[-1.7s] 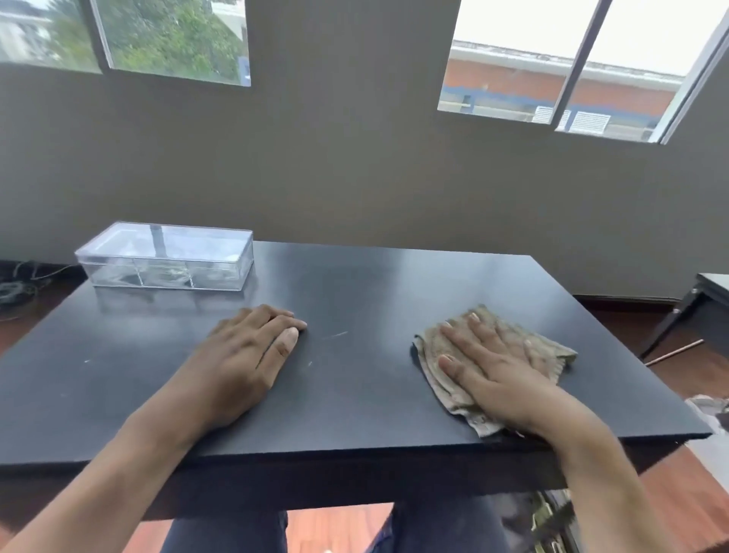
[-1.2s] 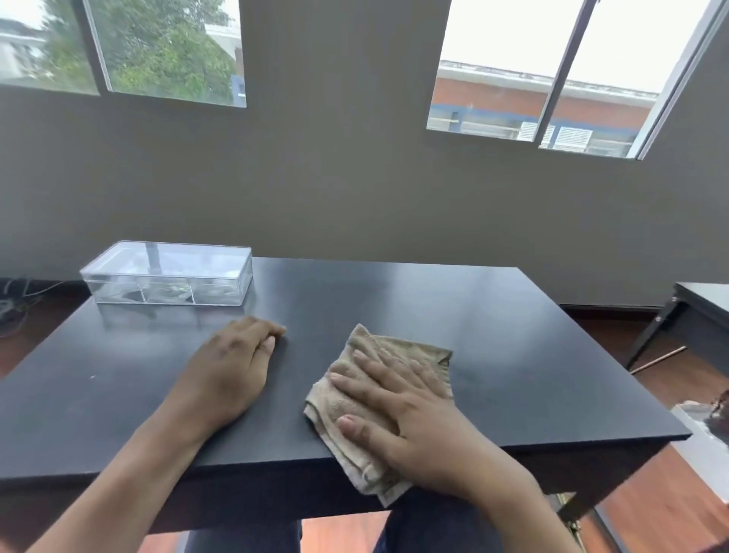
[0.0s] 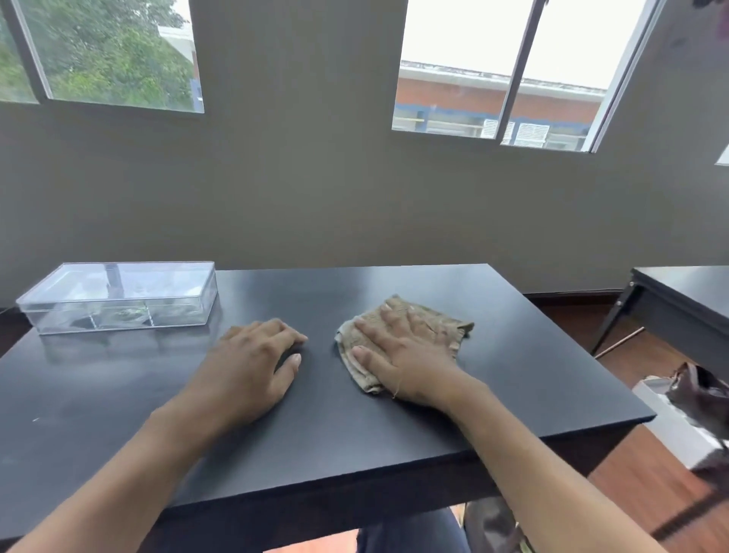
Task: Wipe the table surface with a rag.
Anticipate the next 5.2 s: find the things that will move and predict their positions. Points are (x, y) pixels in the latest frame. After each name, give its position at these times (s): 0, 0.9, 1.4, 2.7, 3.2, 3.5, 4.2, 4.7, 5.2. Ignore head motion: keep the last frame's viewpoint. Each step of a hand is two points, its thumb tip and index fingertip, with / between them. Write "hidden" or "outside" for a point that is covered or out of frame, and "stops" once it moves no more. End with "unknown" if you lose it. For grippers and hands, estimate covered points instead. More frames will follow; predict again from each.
beige rag: (399, 341) (419, 337) (557, 369) (496, 335) (396, 288) (411, 329) (475, 278) (476, 280) (452, 330)
left hand: (296, 355)/(305, 341) (335, 343)/(345, 332) (341, 346)/(346, 330) (340, 342)/(344, 330) (342, 341)/(343, 327) (337, 342)/(341, 329) (336, 338)/(341, 325) (337, 339)/(341, 327) (325, 348)/(333, 340)
right hand: (358, 351)/(359, 317) (390, 347)/(382, 314) (528, 365)/(518, 335) (465, 335)/(464, 309) (360, 283)/(372, 267) (384, 333)/(383, 303) (453, 265)/(469, 263) (452, 269)/(470, 263) (423, 334)/(418, 305)

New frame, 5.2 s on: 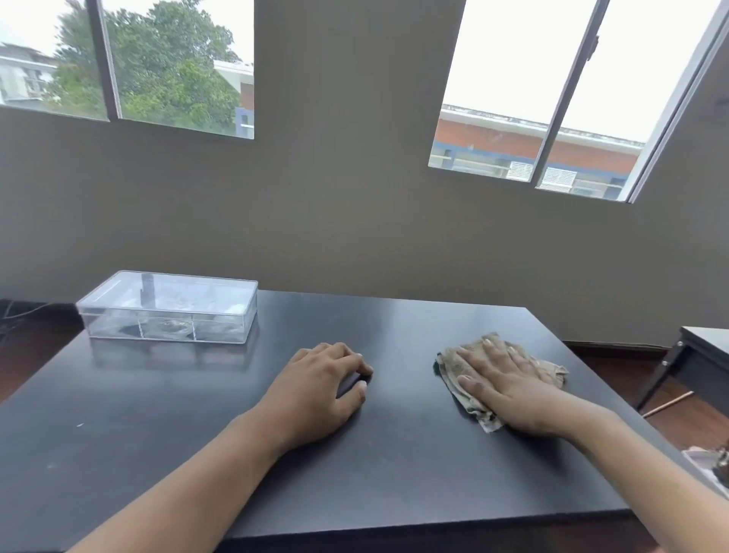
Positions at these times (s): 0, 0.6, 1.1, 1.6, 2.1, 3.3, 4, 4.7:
beige rag: (496, 376) (365, 381) (332, 311) (338, 317) (361, 413) (577, 492) (521, 351) (503, 317)
left hand: (365, 382)/(372, 374) (281, 407)/(296, 386) (279, 402)/(287, 376) (279, 399)/(286, 372) (319, 379)/(319, 367) (461, 404)/(450, 368) (460, 396)/(447, 366) (455, 393)/(449, 363)
right hand: (466, 378)/(458, 345) (328, 392)/(320, 355) (300, 304)/(309, 288) (307, 312)/(313, 293) (313, 413)/(318, 369) (542, 491)/(533, 434) (483, 339)/(500, 322) (472, 299)/(491, 303)

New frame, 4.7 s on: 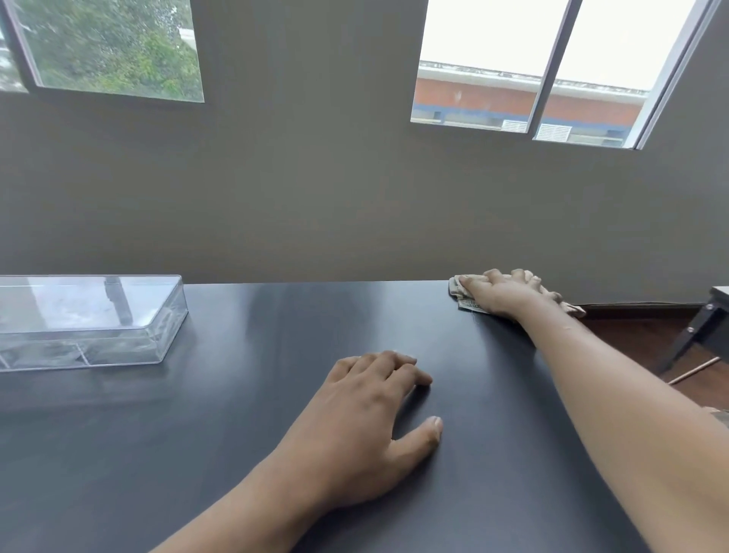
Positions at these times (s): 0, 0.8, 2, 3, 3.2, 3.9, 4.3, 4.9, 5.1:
beige rag: (503, 294) (494, 357) (425, 298) (410, 402) (415, 478) (428, 311) (429, 297) (382, 439) (347, 514)
left hand: (442, 419)/(434, 372) (396, 381)/(394, 384) (304, 389)/(308, 374) (298, 387)/(304, 379) (296, 387)/(303, 376) (297, 382)/(305, 371) (297, 380)/(303, 370) (299, 377)/(304, 348) (297, 377)/(304, 357)
right hand: (465, 275)/(488, 277) (448, 355)/(461, 316) (381, 291)/(404, 274) (356, 412)/(370, 347) (361, 502)/(366, 410) (387, 307)/(409, 283) (386, 291)/(414, 274) (320, 454)/(353, 363) outside/(282, 472)

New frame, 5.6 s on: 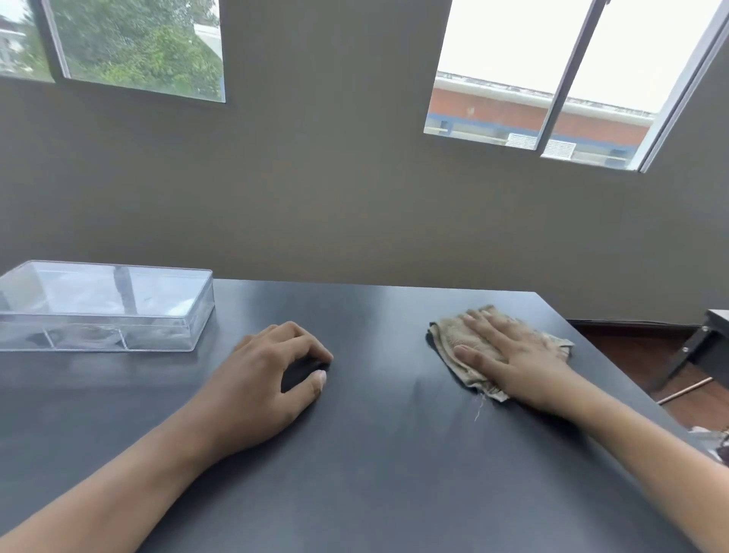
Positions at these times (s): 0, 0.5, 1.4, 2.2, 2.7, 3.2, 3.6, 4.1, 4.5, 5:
beige rag: (492, 350) (522, 311) (676, 498) (359, 425) (365, 497) (420, 497) (661, 479) (701, 482) (680, 480) (656, 471)
left hand: (322, 372)/(330, 365) (322, 372)/(328, 362) (351, 407)/(356, 388) (284, 330)/(289, 338) (356, 409)/(330, 371) (381, 347)/(368, 346) (533, 352)/(517, 351) (571, 411)/(551, 374) (653, 474)/(610, 400) (644, 477)/(582, 396)
right hand: (464, 350)/(464, 312) (500, 298)/(519, 288) (629, 492)/(590, 420) (313, 434)/(312, 366) (408, 437)/(434, 373) (437, 426)/(465, 415) (625, 369)/(624, 351) (646, 394)/(645, 365) (619, 406)/(605, 377) (617, 406)/(605, 376)

